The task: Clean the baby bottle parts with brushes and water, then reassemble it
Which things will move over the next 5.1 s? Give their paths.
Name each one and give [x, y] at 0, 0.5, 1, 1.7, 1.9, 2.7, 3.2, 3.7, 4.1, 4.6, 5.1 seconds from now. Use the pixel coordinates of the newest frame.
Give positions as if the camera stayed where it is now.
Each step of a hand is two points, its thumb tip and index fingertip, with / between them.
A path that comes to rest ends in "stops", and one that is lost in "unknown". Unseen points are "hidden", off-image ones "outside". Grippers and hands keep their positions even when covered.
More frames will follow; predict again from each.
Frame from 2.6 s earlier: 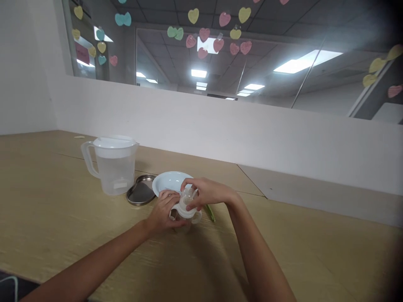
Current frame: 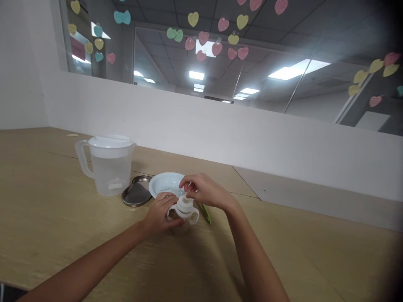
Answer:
white bottle collar ring: [185, 203] [190, 186] [188, 170] [179, 178] [177, 178] [193, 183] [170, 193] [166, 194] [165, 195] [166, 189] [164, 196]
clear bottle nipple with straw: [188, 194] [196, 180] [193, 168] [183, 176] [181, 176] [197, 180] [174, 188] [173, 191] [170, 192] [178, 180] [177, 196]
left hand: [184, 222]/[181, 202] [185, 223]/[182, 203] [176, 209]/[177, 196] [168, 195]/[168, 197] [169, 196]/[171, 195] [168, 197]/[168, 198] [171, 200]/[171, 185] [169, 199]/[170, 185] [169, 199]/[169, 186] [167, 195]/[167, 180] [167, 195]/[164, 194]
right hand: [191, 193]/[181, 190] [200, 177]/[191, 171] [199, 166]/[196, 164] [187, 174]/[184, 174] [185, 175]/[183, 175] [202, 179]/[197, 178] [176, 189]/[173, 184] [175, 194]/[169, 187] [174, 190]/[170, 191] [179, 178]/[178, 176] [178, 199]/[181, 198]

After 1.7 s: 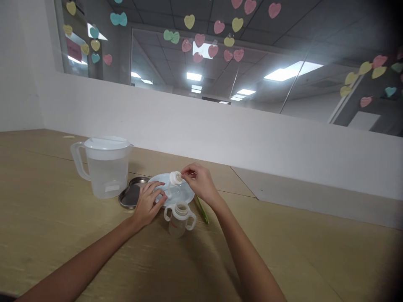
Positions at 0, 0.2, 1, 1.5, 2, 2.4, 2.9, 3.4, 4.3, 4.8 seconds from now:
translucent plastic pitcher with lid: [108, 167] [108, 167] [108, 167] [108, 167] [108, 167] [108, 167] [108, 167] [108, 167] [108, 167] [124, 165]
white bottle collar ring: [176, 179] [174, 179] [190, 183] [167, 194] [163, 195] [161, 196] [163, 190] [161, 197] [166, 197] [166, 197]
clear bottle nipple with straw: [180, 177] [178, 177] [194, 181] [171, 189] [171, 192] [168, 193] [175, 180] [174, 197] hidden hidden
left hand: [165, 196]/[165, 198] [166, 197]/[169, 196] [165, 198]/[165, 199] [168, 201]/[168, 186] [166, 200]/[167, 186] [166, 200]/[166, 187] [164, 196]/[164, 181] [164, 196]/[161, 195] [91, 170]/[72, 168] unknown
right hand: [183, 175]/[181, 175] [182, 176]/[180, 176] [199, 179]/[194, 178] [173, 190]/[170, 185] [172, 195]/[166, 188] [171, 190]/[167, 192] [176, 179]/[175, 176] [175, 200]/[179, 199] [179, 213]/[173, 199] [179, 211]/[175, 196]

